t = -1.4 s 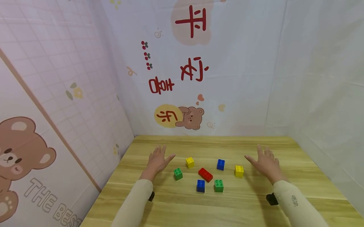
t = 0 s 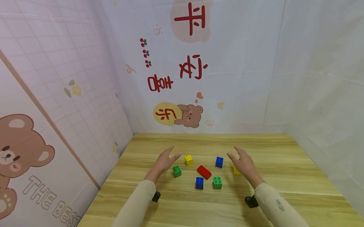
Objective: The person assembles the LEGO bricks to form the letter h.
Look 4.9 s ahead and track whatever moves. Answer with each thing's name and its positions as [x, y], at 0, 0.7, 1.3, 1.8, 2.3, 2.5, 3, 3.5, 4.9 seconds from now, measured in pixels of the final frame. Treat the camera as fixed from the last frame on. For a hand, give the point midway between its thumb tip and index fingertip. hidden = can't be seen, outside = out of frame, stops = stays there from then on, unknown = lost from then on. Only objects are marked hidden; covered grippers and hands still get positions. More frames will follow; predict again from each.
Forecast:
green square LEGO brick: [217, 183] [217, 183] [217, 183] [217, 183] [217, 183] [217, 183] [217, 183] [217, 182] [210, 173]
left hand: [176, 150] [185, 153] [196, 163] [198, 172] [199, 180] stops
right hand: [232, 150] [228, 157] [223, 166] [220, 173] [219, 179] [219, 180] [219, 182] [218, 183] [211, 172]

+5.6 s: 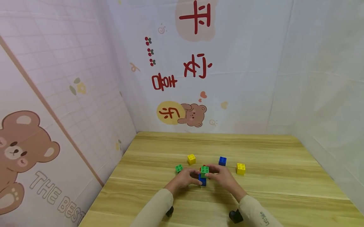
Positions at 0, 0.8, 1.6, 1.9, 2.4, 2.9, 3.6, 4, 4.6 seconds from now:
green square LEGO brick: [205, 172] [203, 173] [203, 173] [201, 173] [197, 172] stops
left hand: [202, 181] [203, 181] [202, 181] [201, 182] [197, 179] [197, 177] [197, 155] [208, 150] [224, 150]
right hand: [205, 172] [202, 174] [202, 175] [201, 175] [198, 173] [203, 170] [219, 161] [230, 154] [243, 153]

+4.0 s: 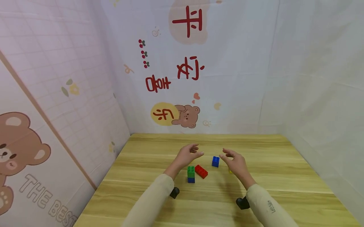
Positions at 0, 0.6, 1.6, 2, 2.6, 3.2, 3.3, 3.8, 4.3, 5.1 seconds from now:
blue square LEGO brick: [216, 161] [216, 161] [216, 161] [216, 159] [216, 159] [219, 162] [220, 163] [223, 167] [225, 171] [227, 175]
left hand: [202, 149] [217, 150] [217, 156] [216, 158] [218, 162] [221, 165] [222, 166] [224, 171] [226, 175] [227, 178]
right hand: [222, 153] [235, 151] [236, 166] [235, 166] [235, 167] [237, 168] [237, 168] [238, 164] [236, 161] [233, 165]

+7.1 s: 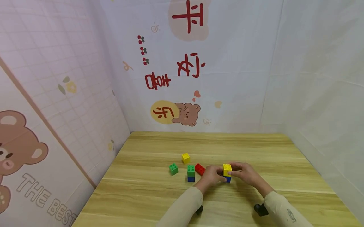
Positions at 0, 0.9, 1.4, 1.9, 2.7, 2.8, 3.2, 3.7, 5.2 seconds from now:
left hand: [228, 178] [228, 179] [228, 178] [228, 178] [226, 173] [225, 171] [226, 165] [216, 152] [188, 149]
right hand: [229, 170] [230, 170] [230, 171] [229, 170] [230, 168] [231, 165] [231, 158] [230, 157] [202, 157]

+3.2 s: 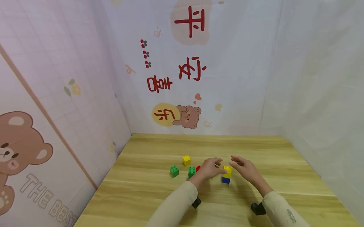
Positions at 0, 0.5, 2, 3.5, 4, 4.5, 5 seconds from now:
left hand: [226, 167] [217, 154] [189, 151] [190, 167] [192, 170] [192, 173] [192, 173]
right hand: [232, 160] [230, 160] [203, 160] [204, 173] stops

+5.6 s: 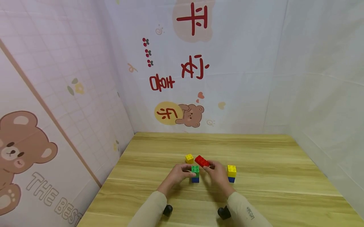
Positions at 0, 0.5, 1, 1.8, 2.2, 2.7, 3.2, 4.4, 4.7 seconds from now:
blue square LEGO brick: [195, 180] [197, 180] [202, 179] [211, 177] [215, 177] [219, 177] stops
green square LEGO brick: [195, 172] [197, 171] [202, 170] [212, 168] [215, 168] [219, 169] [220, 169] [221, 172] [221, 172]
long red LEGO brick: [202, 162] [205, 153] [216, 151] [228, 151] [230, 153] [230, 155] [229, 158] [226, 163] [226, 164]
left hand: [196, 172] [197, 172] [202, 171] [212, 170] [216, 170] [220, 170] stops
right hand: [205, 166] [209, 157] [220, 155] [233, 154] [235, 155] [235, 159] [234, 161] [231, 165] [231, 165]

